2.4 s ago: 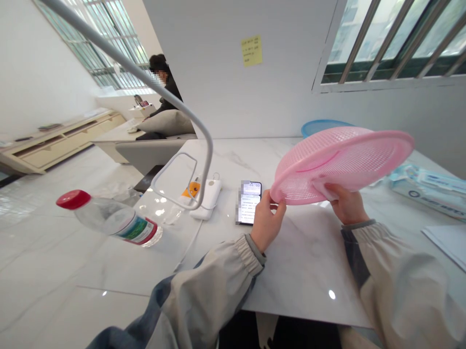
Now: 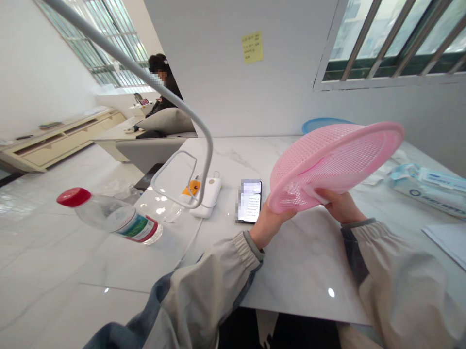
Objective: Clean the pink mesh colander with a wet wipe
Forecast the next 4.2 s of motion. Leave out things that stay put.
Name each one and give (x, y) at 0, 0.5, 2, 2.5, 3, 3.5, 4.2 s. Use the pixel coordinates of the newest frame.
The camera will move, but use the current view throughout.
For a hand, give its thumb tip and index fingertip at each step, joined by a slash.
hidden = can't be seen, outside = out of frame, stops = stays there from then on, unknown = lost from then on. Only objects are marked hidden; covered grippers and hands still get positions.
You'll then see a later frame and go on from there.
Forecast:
pink mesh colander: (333, 165) (339, 165) (334, 158) (332, 157) (337, 155) (334, 162) (348, 157)
white wet wipe: (315, 194) (315, 194) (311, 197) (311, 198) (314, 198) (301, 205) (300, 196)
left hand: (302, 209)/(293, 192) (304, 214)/(294, 194) (308, 218)/(300, 192) (309, 217)/(302, 195) (313, 217)/(302, 193) (300, 201)/(296, 197) (293, 197)/(278, 183)
right hand: (314, 187)/(315, 178) (315, 187)/(317, 174) (310, 190)/(307, 180) (309, 192)/(305, 181) (310, 192)/(302, 186) (299, 197)/(290, 195) (311, 186)/(307, 181)

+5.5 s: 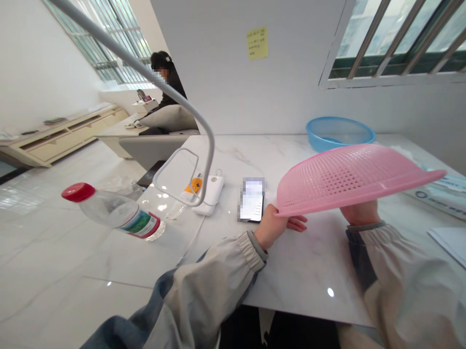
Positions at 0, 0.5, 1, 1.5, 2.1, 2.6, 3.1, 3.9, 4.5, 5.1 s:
pink mesh colander: (351, 180) (342, 166) (332, 156) (323, 160) (315, 151) (319, 150) (324, 150) (335, 164) (338, 163) (329, 167)
white wet wipe: hidden (303, 204) (304, 205) (302, 206) (299, 208) (312, 223) (304, 210) (297, 205) (305, 199) (307, 200)
left hand: (302, 205)/(304, 208) (300, 199)/(308, 210) (304, 200)/(306, 214) (307, 205)/(305, 215) (300, 207)/(306, 221) (309, 220)/(312, 240) (299, 205)/(302, 213) (293, 197)/(288, 198) (299, 202)/(297, 201) (292, 199)/(287, 188)
right hand: (348, 173)/(349, 172) (323, 180)/(314, 176) (333, 176)/(330, 170) (328, 179)/(323, 168) (325, 210)/(315, 189) unknown

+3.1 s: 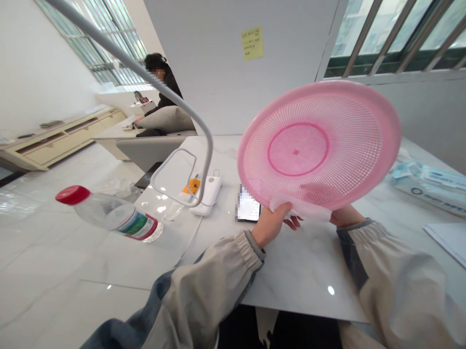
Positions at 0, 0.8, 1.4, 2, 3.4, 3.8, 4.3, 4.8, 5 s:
pink mesh colander: (318, 148) (330, 162) (333, 162) (325, 166) (337, 162) (337, 182) (340, 167) (336, 175) (336, 170)
white wet wipe: (300, 208) (294, 204) (301, 198) (303, 198) (294, 201) (296, 202) (299, 202) (305, 202) (299, 203)
left hand: (295, 204)/(298, 212) (289, 196)/(285, 197) (295, 201)/(293, 200) (289, 198)/(283, 187) (302, 204)/(299, 190) (287, 192)/(287, 183) (296, 194)/(289, 178) (285, 193)/(288, 196) (287, 194)/(285, 189)
right hand: (312, 187)/(312, 171) (393, 167)/(364, 159) (350, 166)/(347, 166) (331, 174)/(329, 170) (303, 193)/(299, 181) (313, 185)/(305, 183) (304, 188)/(304, 174) (358, 168)/(355, 170) (342, 168)/(340, 166)

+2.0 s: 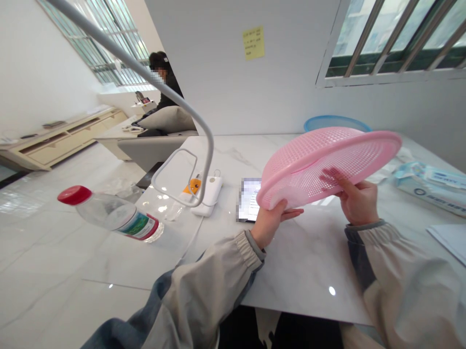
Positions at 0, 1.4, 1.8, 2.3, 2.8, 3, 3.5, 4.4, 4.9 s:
pink mesh colander: (328, 166) (340, 162) (341, 182) (344, 167) (340, 175) (339, 170) (331, 162) (333, 158) (352, 188)
white wet wipe: (306, 199) (296, 202) (298, 202) (301, 202) (308, 202) (301, 203) (298, 200) (298, 200) (294, 172)
left hand: (291, 198)/(285, 187) (305, 204)/(302, 190) (290, 192)/(289, 183) (299, 194)/(291, 178) (287, 193)/(290, 196) (289, 194)/(287, 189) (297, 199)/(291, 183) (300, 199)/(300, 187) (296, 206)/(296, 209)
right hand: (334, 174)/(332, 170) (306, 194)/(302, 181) (316, 185)/(308, 183) (307, 188)/(307, 174) (362, 168)/(358, 170) (346, 168)/(343, 166) (320, 179)/(313, 171) unknown

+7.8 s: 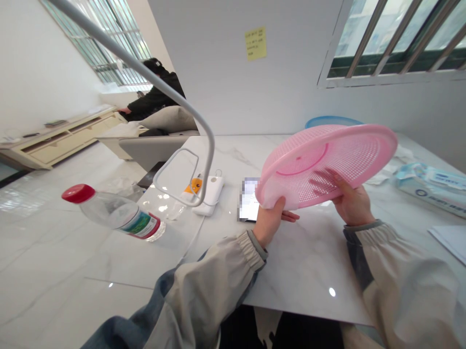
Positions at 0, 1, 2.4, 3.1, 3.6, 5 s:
pink mesh colander: (325, 165) (326, 161) (336, 161) (318, 160) (321, 160) (327, 160)
left hand: (287, 195)/(283, 194) (300, 201)/(301, 199) (291, 195)/(287, 204) (297, 202)/(291, 200) (297, 202)/(290, 205) (299, 201)/(293, 209)
right hand: (334, 174)/(326, 168) (317, 183)/(309, 175) (314, 187)/(312, 178) (313, 194)/(311, 182) (313, 193)/(314, 186) (313, 197)/(306, 184)

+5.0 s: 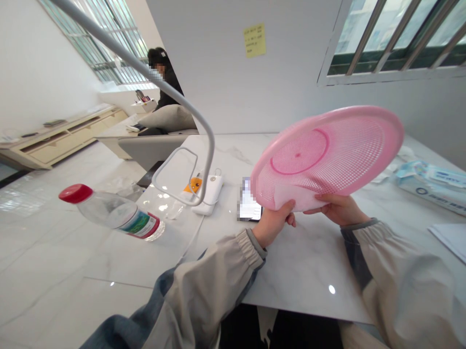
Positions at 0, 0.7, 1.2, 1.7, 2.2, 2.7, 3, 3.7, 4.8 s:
pink mesh colander: (326, 158) (323, 158) (321, 157) (331, 150) (338, 147) (346, 144) (353, 147) (334, 163) (323, 164)
white wet wipe: (298, 198) (301, 200) (298, 198) (301, 195) (306, 191) (310, 191) (314, 192) (310, 198) (295, 197)
left hand: (298, 199)/(292, 208) (302, 202)/(292, 213) (296, 199)/(287, 208) (287, 191)/(281, 205) (290, 192)/(282, 189) (292, 194)/(280, 189) (300, 198)/(295, 204) (297, 197)/(308, 217) (296, 195)/(303, 209)
right hand: (312, 195)/(305, 183) (315, 195)/(312, 191) (312, 194)/(309, 184) (317, 189)/(314, 177) (321, 184)/(317, 173) (324, 184)/(322, 172) (328, 184)/(325, 171) (321, 189)/(317, 175) (306, 197)/(302, 180)

